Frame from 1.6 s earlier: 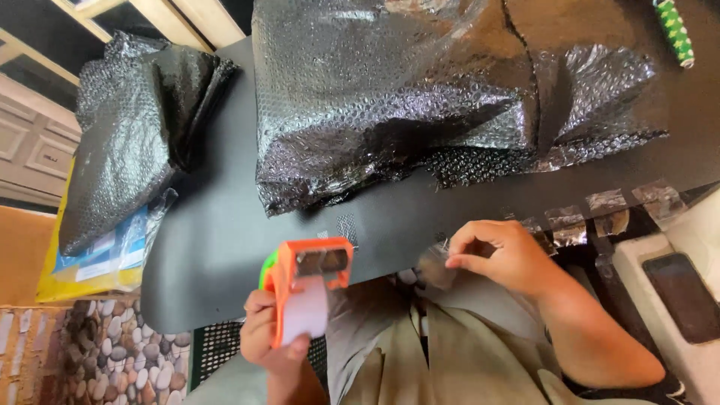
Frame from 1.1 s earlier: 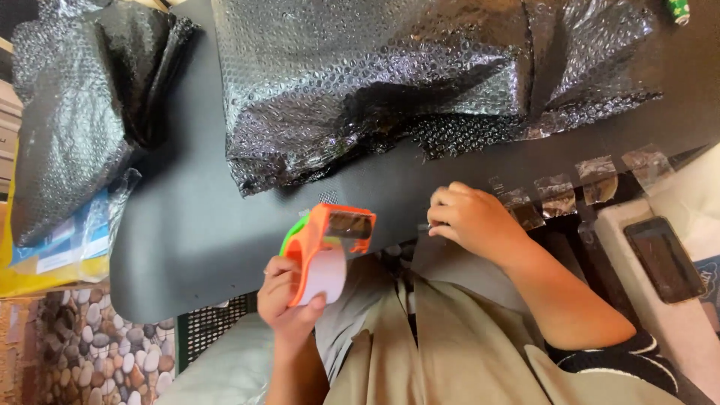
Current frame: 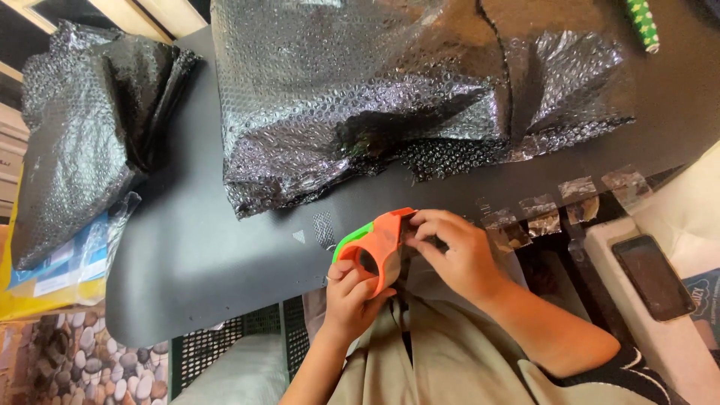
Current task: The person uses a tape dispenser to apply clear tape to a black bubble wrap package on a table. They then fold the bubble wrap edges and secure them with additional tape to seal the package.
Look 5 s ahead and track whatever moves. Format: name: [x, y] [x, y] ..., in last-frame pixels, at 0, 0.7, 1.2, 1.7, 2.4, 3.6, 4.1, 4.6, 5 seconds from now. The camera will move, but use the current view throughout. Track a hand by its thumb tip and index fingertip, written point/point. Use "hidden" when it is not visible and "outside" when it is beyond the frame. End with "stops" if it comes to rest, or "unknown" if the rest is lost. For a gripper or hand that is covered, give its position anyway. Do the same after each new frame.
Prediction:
orange tape dispenser: [375, 250] [379, 269] [366, 295] [348, 324] [179, 275] [187, 250] stops
large black bubble wrap package: [411, 84] [411, 84] [411, 84] [411, 84] [411, 84] [413, 21] outside [411, 58] [402, 70]
clear tape strip: hidden hidden [447, 247] [395, 287] [391, 271] outside outside outside outside
left hand: [392, 285]/[375, 291] [387, 325]/[352, 304] [350, 340]/[321, 328] [303, 369]/[294, 349] [183, 304]/[166, 324] [247, 110]/[230, 102] [254, 142]/[210, 106] [438, 67]/[409, 6] [441, 59]/[415, 11]
right hand: [411, 240]/[421, 239] [413, 273]/[446, 276] [468, 225]/[497, 213] [394, 281]/[386, 263] [389, 285]/[401, 256] outside outside outside outside

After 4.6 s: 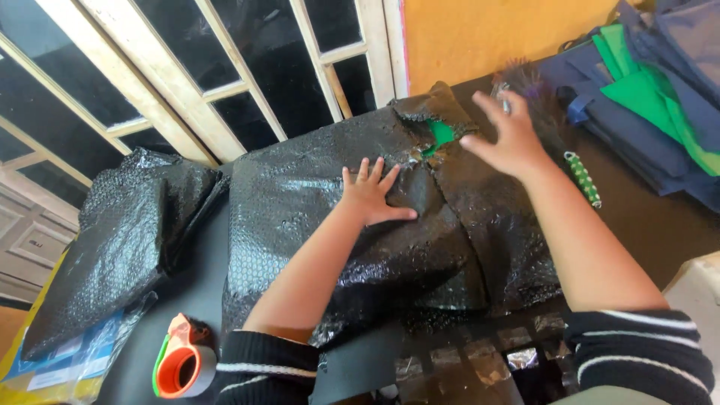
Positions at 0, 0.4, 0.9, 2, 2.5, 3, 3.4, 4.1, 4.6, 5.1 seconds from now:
large black bubble wrap package: [388, 219] [388, 217] [376, 217] [395, 222] [405, 225] [400, 226] [397, 219] [404, 206] [393, 214] [389, 211]
clear tape strip: [504, 101] [464, 135] [476, 120] [476, 129] [473, 131] [526, 92] [494, 121] [477, 137] [492, 132] [501, 130]
left hand: [417, 215]/[397, 168] [420, 208]/[402, 170] [361, 180]/[364, 170] [433, 212]/[416, 157] [440, 244]/[451, 172] [441, 239]/[457, 177] [453, 214]/[458, 151] [420, 127]/[417, 130] [444, 166]/[445, 151] [446, 176]/[454, 155]
right hand: [465, 146]/[479, 99] [456, 145]/[458, 142] [457, 135]/[457, 138] [450, 131]/[472, 111] [464, 137]/[472, 111] [508, 89]/[524, 79] [475, 136]/[536, 94] [462, 142]/[503, 113] [500, 123]/[507, 126] [485, 144]/[529, 123]

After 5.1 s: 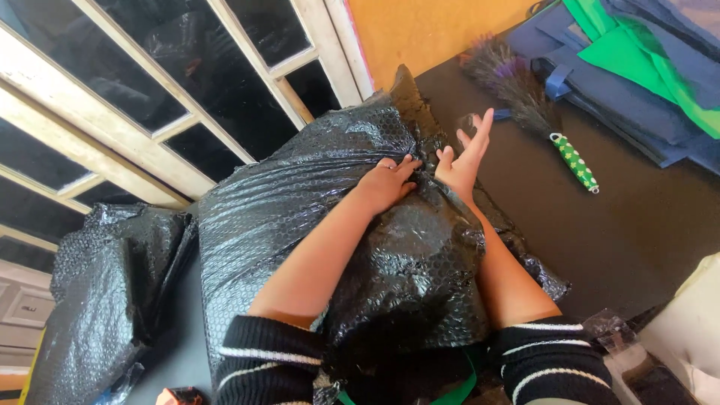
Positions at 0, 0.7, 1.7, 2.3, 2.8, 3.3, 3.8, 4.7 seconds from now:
clear tape strip: [465, 126] [448, 119] [430, 130] [422, 145] [419, 146] [412, 148] [409, 168] [409, 168]
left hand: [416, 184]/[420, 159] [434, 199]/[427, 177] [433, 197]/[431, 176] [432, 202]/[426, 185] [434, 200]/[427, 182] [419, 182]/[420, 181] [377, 299]/[378, 238] outside/[285, 380]
right hand: [450, 144]/[493, 115] [467, 119]/[464, 79] [414, 145]/[434, 116] [416, 151]/[421, 146] [398, 155]/[420, 126] [397, 157]/[415, 134] [413, 134]/[419, 97] [452, 318]/[448, 311]

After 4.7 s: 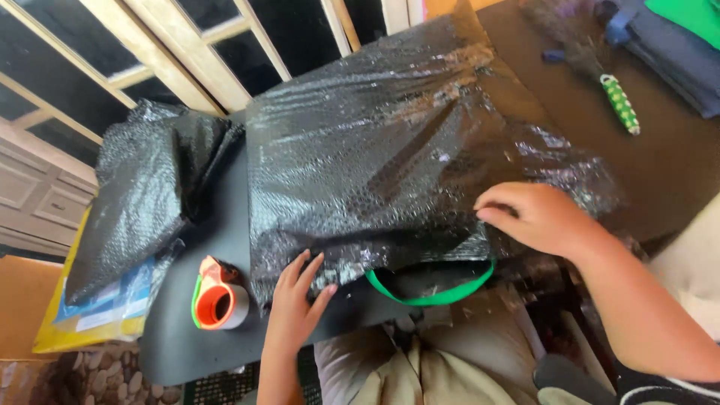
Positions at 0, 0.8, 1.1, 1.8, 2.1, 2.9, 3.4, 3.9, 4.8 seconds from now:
large black bubble wrap package: [399, 163] [398, 152] [398, 155] [391, 157] [382, 161] [394, 159] [401, 157] [403, 154] [400, 141]
green fabric bag: [433, 297] [433, 297] [433, 297] [374, 225] [375, 206] hidden hidden hidden hidden
left hand: [332, 287]/[321, 256] [333, 262]/[322, 239] [332, 266]/[330, 251] [296, 211]/[299, 207] [288, 216]/[296, 196] [368, 274]/[372, 270] [379, 256]/[385, 240] [393, 256]/[393, 238] [387, 227]/[380, 219]
right hand: [486, 207]/[481, 206] [466, 222]/[472, 195] [465, 268]/[462, 228] [439, 207]/[445, 208] [388, 173]/[397, 171] [476, 204]/[473, 188] [497, 219]/[522, 204] [422, 232]/[434, 203] [420, 186]/[420, 183]

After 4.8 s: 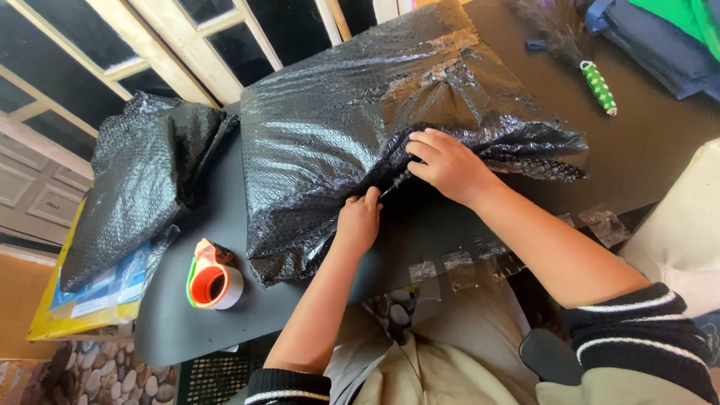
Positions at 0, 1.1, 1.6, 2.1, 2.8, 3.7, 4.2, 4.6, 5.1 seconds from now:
large black bubble wrap package: [394, 124] [389, 115] [387, 114] [382, 115] [373, 119] [373, 115] [375, 111] [380, 111] [377, 116]
clear tape strip: [605, 226] [605, 226] [605, 226] [605, 226] [533, 221] [405, 155] [395, 147] [398, 151] [426, 146]
left hand: [382, 207]/[375, 199] [375, 183]/[400, 153] [377, 183]/[388, 153] [376, 184]/[387, 153] [376, 185]/[385, 158] [379, 185]/[384, 159] [380, 183]/[385, 160] [380, 186]/[385, 160] [306, 205]/[294, 180]
right hand: [413, 162]/[413, 160] [402, 147]/[409, 132] [421, 116]/[423, 105] [650, 250]/[649, 247] [542, 222]/[539, 225] [401, 157]/[398, 143] [407, 165]/[399, 151] [406, 169]/[400, 148] [405, 151]/[396, 121]

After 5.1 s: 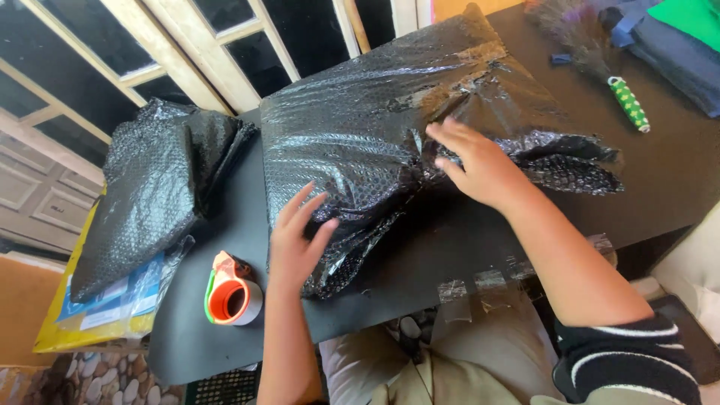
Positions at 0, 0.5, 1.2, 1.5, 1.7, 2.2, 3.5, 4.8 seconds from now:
large black bubble wrap package: [411, 129] [418, 132] [428, 140] [422, 137] [420, 134] [419, 131] [421, 129] [428, 130]
left hand: [337, 221]/[326, 195] [300, 245]/[272, 232] [312, 315]/[304, 309] [349, 304]/[331, 284] [371, 295]/[351, 255] [348, 255]/[347, 237] [323, 232]/[314, 239] [309, 236]/[316, 229]
right hand: [438, 166]/[430, 135] [394, 251]/[395, 193] [399, 264]/[371, 250] [402, 276]/[385, 267] [401, 284]/[394, 279] [374, 259]/[373, 249] [364, 250]/[345, 221] [639, 254]/[628, 257]

